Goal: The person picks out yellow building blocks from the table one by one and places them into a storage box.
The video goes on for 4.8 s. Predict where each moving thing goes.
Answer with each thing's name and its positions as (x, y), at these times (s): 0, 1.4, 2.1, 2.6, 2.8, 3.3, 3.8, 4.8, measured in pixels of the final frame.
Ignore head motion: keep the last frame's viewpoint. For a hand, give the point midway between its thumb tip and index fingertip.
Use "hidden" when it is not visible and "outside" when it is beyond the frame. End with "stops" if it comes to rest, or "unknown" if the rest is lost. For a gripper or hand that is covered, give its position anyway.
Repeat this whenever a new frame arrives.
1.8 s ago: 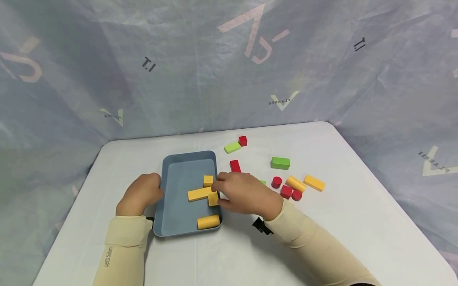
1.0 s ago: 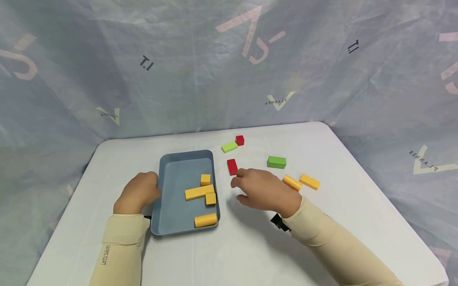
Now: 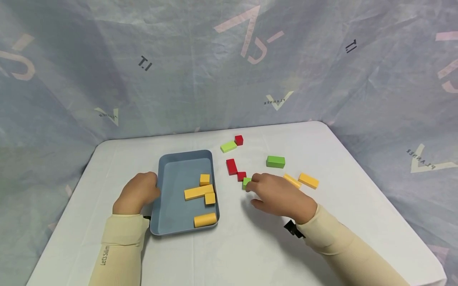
yellow cube block: hidden hidden (279, 210) (280, 212) (279, 211) (277, 210) (274, 209) (259, 200)
right hand: (251, 198) (275, 206) (275, 210) (274, 211) (274, 211) (275, 209) (276, 210) (261, 203)

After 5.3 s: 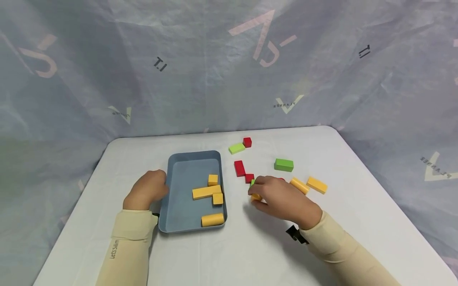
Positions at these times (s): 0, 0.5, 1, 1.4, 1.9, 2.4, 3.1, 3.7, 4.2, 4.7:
yellow cube block: (256, 197) (254, 190) (243, 189) (233, 191) (228, 192) (222, 193) (216, 196) (215, 198) (208, 208) (208, 208)
right hand: (255, 202) (250, 195) (242, 195) (230, 196) (224, 197) (219, 197) (213, 200) stops

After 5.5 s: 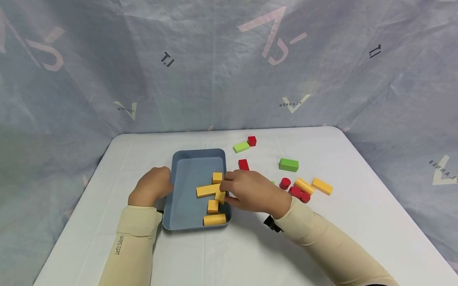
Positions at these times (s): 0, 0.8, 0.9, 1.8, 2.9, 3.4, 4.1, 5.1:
right hand: (225, 198) (230, 197) (231, 197) (240, 193) (251, 185) (261, 187) (272, 187) (287, 185)

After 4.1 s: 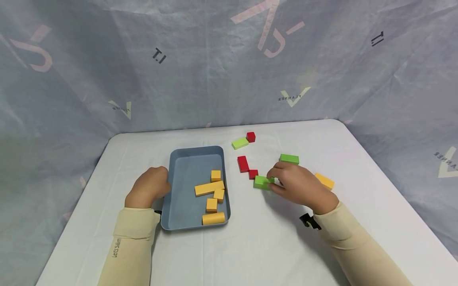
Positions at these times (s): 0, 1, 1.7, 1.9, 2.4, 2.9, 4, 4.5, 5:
left hand: (164, 188) (163, 187) (163, 188) (164, 188) (166, 173) stops
right hand: (270, 184) (287, 182) (298, 180) (299, 180) (302, 179) (304, 180) stops

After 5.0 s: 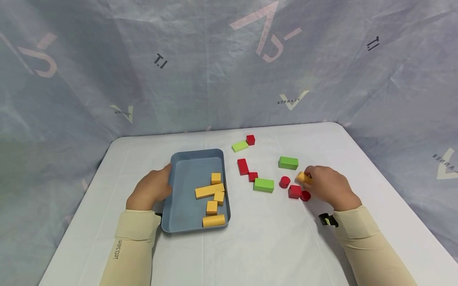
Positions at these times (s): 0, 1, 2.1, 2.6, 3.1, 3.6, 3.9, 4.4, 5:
yellow cylinder block: (305, 179) (301, 176) (293, 174) (286, 175) (281, 176) (274, 176) (269, 176) (262, 178) (253, 181)
right hand: (306, 182) (302, 179) (293, 178) (286, 179) (281, 178) (274, 177) (271, 179) (264, 182) (256, 184)

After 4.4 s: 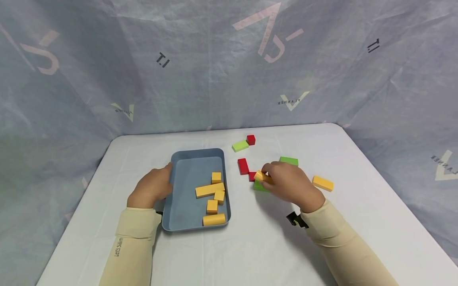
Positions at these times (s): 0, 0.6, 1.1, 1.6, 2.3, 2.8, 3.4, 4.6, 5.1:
yellow cylinder block: (263, 178) (254, 181) (248, 181) (241, 184) (233, 187) (226, 189) (220, 194) (217, 193) (218, 191)
right hand: (264, 181) (257, 184) (250, 186) (241, 187) (235, 190) (228, 193) (221, 198) (220, 197) (227, 192)

